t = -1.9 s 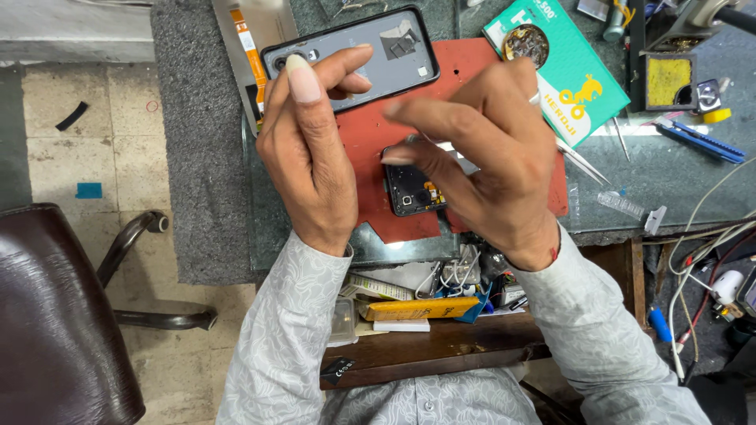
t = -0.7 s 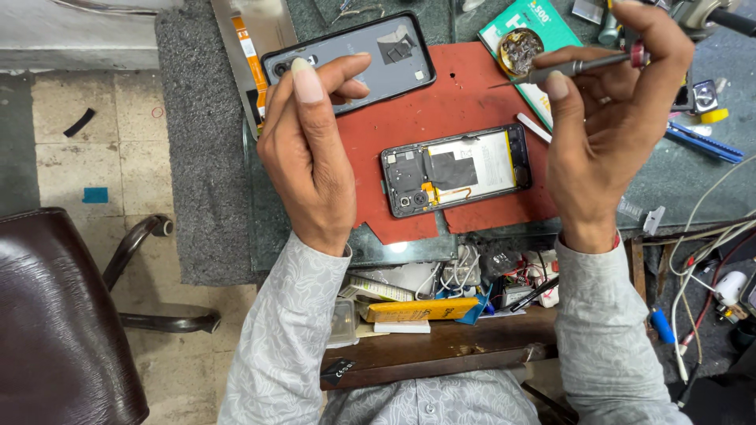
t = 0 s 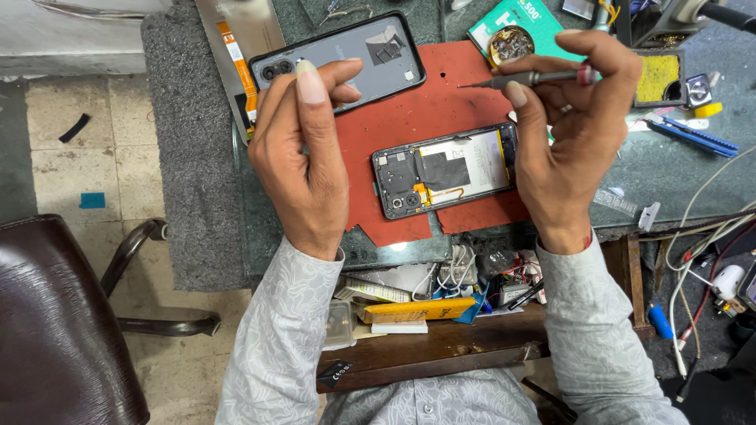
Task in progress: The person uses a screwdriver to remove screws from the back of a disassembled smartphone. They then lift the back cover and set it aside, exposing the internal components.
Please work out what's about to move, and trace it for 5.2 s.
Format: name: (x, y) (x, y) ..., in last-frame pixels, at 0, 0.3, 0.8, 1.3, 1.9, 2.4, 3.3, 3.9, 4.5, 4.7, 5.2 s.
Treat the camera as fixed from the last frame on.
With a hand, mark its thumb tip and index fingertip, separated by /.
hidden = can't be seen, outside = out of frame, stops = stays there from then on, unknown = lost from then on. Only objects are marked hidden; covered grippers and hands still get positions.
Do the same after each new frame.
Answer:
gray precision screwdriver with red cap: (534, 79) (483, 169) (456, 192) (457, 193) hidden hidden hidden (448, 50) (493, 84) (505, 87) (486, 115)
gray phone back cover: (347, 66) (347, 66) (347, 66) (347, 66) (347, 66) (347, 66) (347, 66) (332, 78) (361, 78) (369, 81) (387, 104)
black protective phone case: (340, 66) (340, 66) (340, 66) (340, 66) (340, 66) (340, 66) (340, 66) (334, 78) (364, 72) (374, 68) (391, 95)
small SIM card tray: hidden hidden hidden hidden hidden hidden hidden (392, 63) (408, 93) (413, 92) (416, 114)
left hand: (307, 81)/(354, 79) (312, 83)/(357, 81) (314, 84)/(358, 83) (314, 85)/(358, 84) (277, 86)/(320, 68) (255, 94)/(273, 56) (252, 91)/(264, 55) (235, 100)/(212, 62) (226, 97)/(214, 61) (226, 96)/(229, 65) (236, 91)/(243, 64)
right hand: (513, 82)/(567, 51) (479, 166)/(520, 123) (450, 198)/(483, 151) (450, 201)/(483, 154) (415, 221)/(408, 181) (391, 235)/(375, 197) (408, 193)/(400, 140) (415, 60)/(434, 58) (440, 84)/(479, 54) (450, 82)/(485, 46) (438, 136)/(432, 70)

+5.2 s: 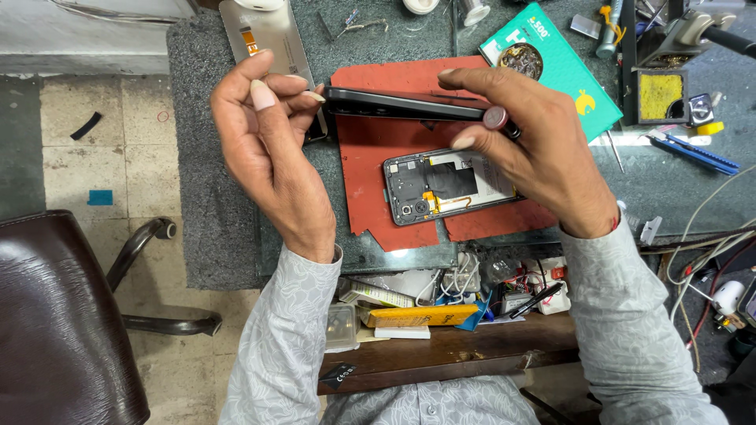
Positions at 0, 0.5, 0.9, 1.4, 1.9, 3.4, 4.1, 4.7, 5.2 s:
gray precision screwdriver with red cap: (502, 123) (518, 88) (534, 77) (539, 50) (519, 13) (625, 128) stops
gray phone back cover: (408, 110) (399, 92) (408, 101) (359, 60) (382, 76) (462, 128) (450, 143) (466, 145) (473, 146)
black protective phone case: (408, 103) (402, 65) (407, 82) (461, 58) (383, 24) stops
left hand: (263, 95)/(271, 70) (382, 102)/(346, 80) (369, 101)/(359, 96) (288, 84)/(274, 66) (333, 90)/(285, 44) (400, 116)/(407, 100) (414, 132)/(415, 128) (395, 122)/(388, 123) (441, 135)/(438, 127)
right hand: (453, 142)/(450, 79) (468, 74)/(463, 74) (476, 70)/(465, 74) (496, 31)/(495, 39) (482, 5)/(498, 10) (478, 175)/(480, 155) (466, 191)/(479, 165) (478, 191)/(490, 175) (485, 196)/(491, 180)

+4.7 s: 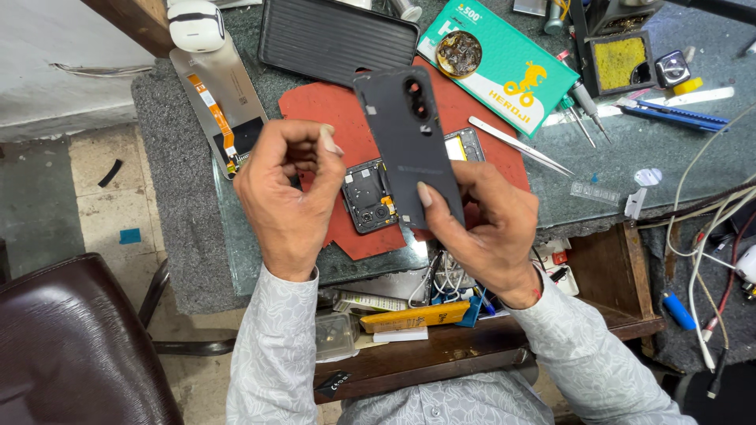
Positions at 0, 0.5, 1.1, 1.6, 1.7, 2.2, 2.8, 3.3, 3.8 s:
gray phone back cover: (408, 146) (416, 146) (450, 237) (468, 228) (469, 227) (451, 240) (447, 247) (473, 221) (453, 246)
left hand: (330, 136)/(324, 139) (370, 143)/(371, 135) (408, 210)/(411, 217) (422, 235)/(425, 218) (421, 240)/(423, 223) (411, 223)/(408, 227) (402, 236)/(406, 234) (426, 265)/(427, 261) (415, 236)/(415, 247)
right hand: (423, 190)/(433, 172) (434, 194)/(438, 177) (441, 218)/(428, 205) (461, 202)/(446, 204) (461, 201)/(446, 202) (438, 222)/(428, 209) (437, 226)/(424, 217) (467, 194)/(456, 197) (442, 224)/(432, 214)

